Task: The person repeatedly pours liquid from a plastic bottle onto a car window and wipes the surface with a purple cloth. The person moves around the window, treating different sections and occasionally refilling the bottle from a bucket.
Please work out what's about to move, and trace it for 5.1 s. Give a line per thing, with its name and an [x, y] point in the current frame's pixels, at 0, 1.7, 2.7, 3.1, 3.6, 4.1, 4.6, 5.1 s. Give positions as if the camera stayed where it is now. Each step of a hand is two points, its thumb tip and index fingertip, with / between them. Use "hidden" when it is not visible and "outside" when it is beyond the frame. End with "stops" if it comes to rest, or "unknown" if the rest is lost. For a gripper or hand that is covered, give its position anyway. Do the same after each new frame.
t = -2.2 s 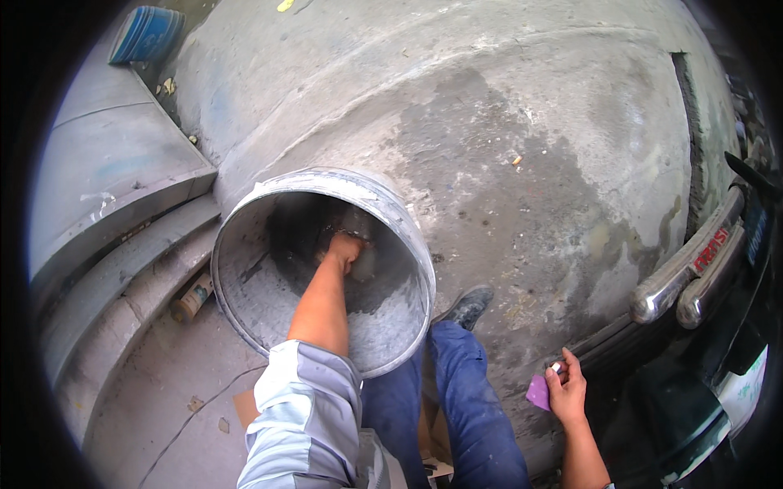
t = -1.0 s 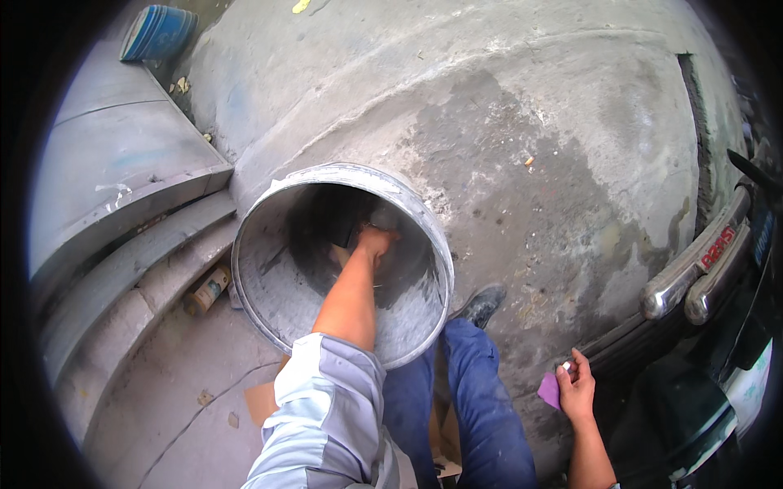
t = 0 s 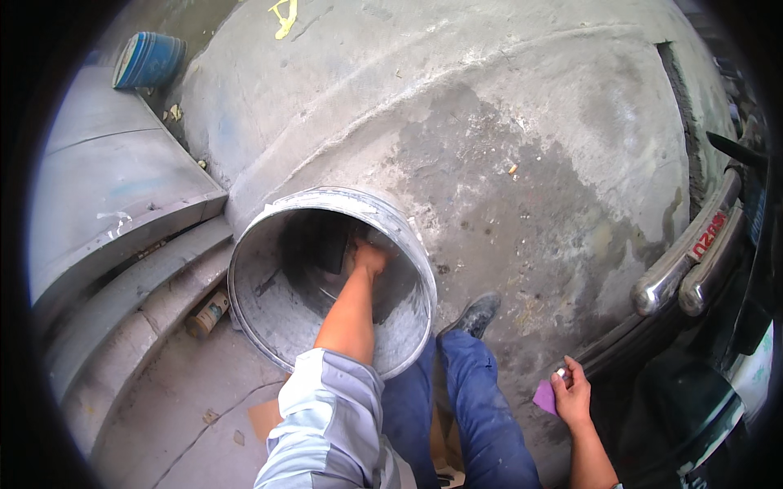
clear plastic bottle: [377, 244] [353, 278] outside outside outside outside outside outside
white bottle cap: [560, 372] [586, 426] hidden outside outside outside outside outside
purple sandpaper sheet: [544, 396] [548, 459] outside outside outside outside outside outside
left hand: [389, 253]/[377, 240] [380, 299]/[339, 235] outside outside outside outside outside outside
right hand: [554, 378]/[567, 359] [572, 436]/[605, 400] unknown

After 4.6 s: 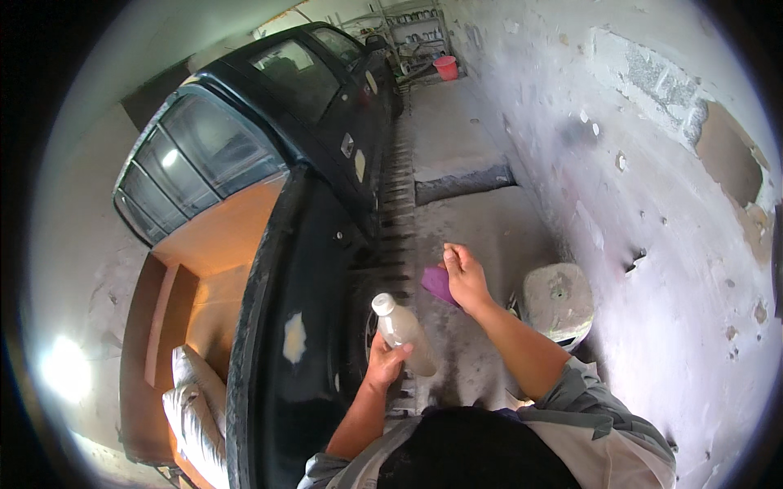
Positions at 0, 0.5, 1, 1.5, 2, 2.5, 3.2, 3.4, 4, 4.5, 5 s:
clear plastic bottle: [405, 336] [406, 221] [395, 158] [383, 135] [369, 122] [378, 113] [369, 128] [367, 127] [364, 126] stops
white bottle cap: [383, 303] [396, 195] [380, 141] [363, 123] [345, 115] [355, 113] [343, 128] [342, 127] [334, 129] stops
purple sandpaper sheet: [439, 285] [424, 203] [425, 142] [399, 127] [379, 107] [370, 111] [359, 124] [359, 120] [349, 123] [342, 138] [336, 140]
left hand: [411, 347]/[404, 317] [404, 227]/[409, 210] [394, 154]/[395, 154] [381, 132]/[381, 135] [359, 116]/[364, 122] [376, 107]/[369, 119] [366, 123]/[360, 133] [364, 121]/[359, 132] [347, 123]/[354, 133] stops
right hand: [446, 251]/[446, 246] [422, 195]/[423, 179] [423, 136]/[423, 128] [398, 119]/[390, 116] [385, 112]/[369, 100] [368, 107]/[364, 111] [364, 118]/[354, 128] [363, 118]/[352, 130] [343, 124]/[335, 124] [335, 140]/[325, 139] [336, 143]/[328, 140]

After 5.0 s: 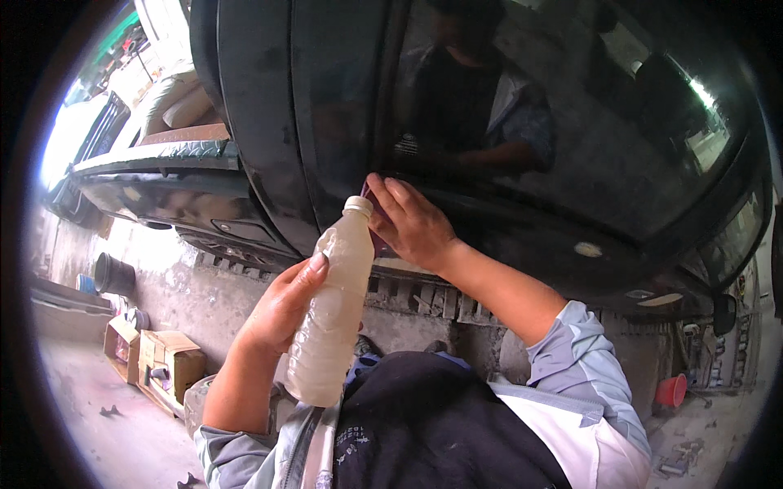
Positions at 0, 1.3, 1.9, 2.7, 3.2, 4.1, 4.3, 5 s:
clear plastic bottle: [333, 304] [314, 331] [333, 314] [316, 321] [331, 319] [347, 326] [344, 325] [319, 325]
white bottle cap: [358, 205] [324, 234] [355, 215] [339, 223] [362, 223] [384, 234] [377, 233] [341, 231]
purple sandpaper sheet: [374, 222] [435, 242] [420, 243] [377, 237] [471, 251] [446, 242] [434, 240] [361, 234]
left hand: [315, 257]/[343, 265] [287, 298]/[325, 297] [310, 269]/[346, 276] [295, 279]/[328, 289] [311, 274]/[343, 285] [333, 287]/[354, 293] [329, 288]/[352, 295] [298, 291]/[323, 297]
right hand: [376, 222]/[363, 202] [443, 225]/[421, 207] [424, 234]/[408, 211] [388, 225]/[374, 195] [477, 234]/[465, 211] [456, 227]/[442, 202] [444, 233]/[433, 204] [367, 225]/[359, 195]

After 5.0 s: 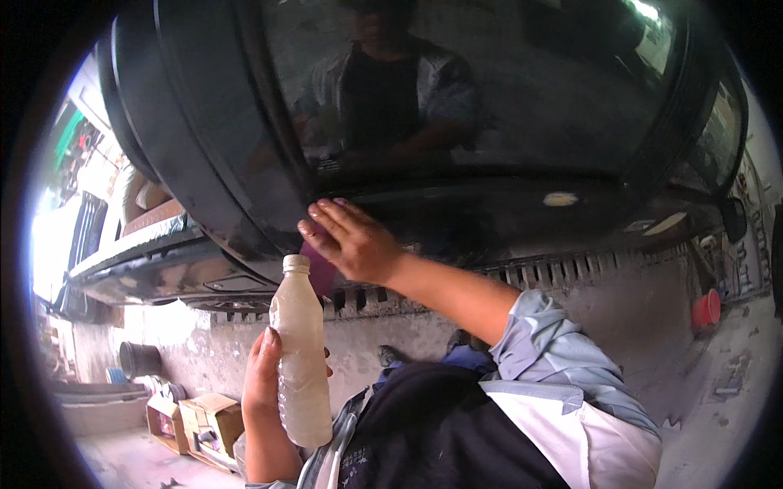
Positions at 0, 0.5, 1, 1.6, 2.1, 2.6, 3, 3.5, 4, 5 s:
clear plastic bottle: [301, 355] [327, 338] [382, 321] [399, 321] [371, 328] [475, 297] [517, 287] [522, 278] [532, 274] [547, 263]
white bottle cap: [296, 264] [335, 249] [407, 238] [431, 243] [403, 249] [508, 226] [539, 221] [542, 210] [555, 214] [572, 203]
purple sandpaper sheet: [321, 259] [490, 235] [541, 230] [547, 228] [393, 233] [602, 219] [599, 218] [538, 226] [596, 218] [627, 219]
left hand: [268, 330]/[303, 327] [296, 308]/[330, 312] [371, 294]/[377, 287] [395, 300]/[396, 284] [356, 304]/[369, 296] [490, 267]/[464, 264] [541, 260]/[495, 252] [549, 250]/[495, 241] [558, 245]/[508, 241] [571, 237]/[530, 229]
right hand: [324, 249]/[307, 224] [492, 217]/[479, 199] [539, 211]/[532, 192] [547, 211]/[541, 189] [400, 231]/[386, 202] [603, 212]/[611, 187] [603, 202]/[601, 186] [540, 218]/[534, 193] [603, 209]/[600, 185] [628, 219]/[634, 202]

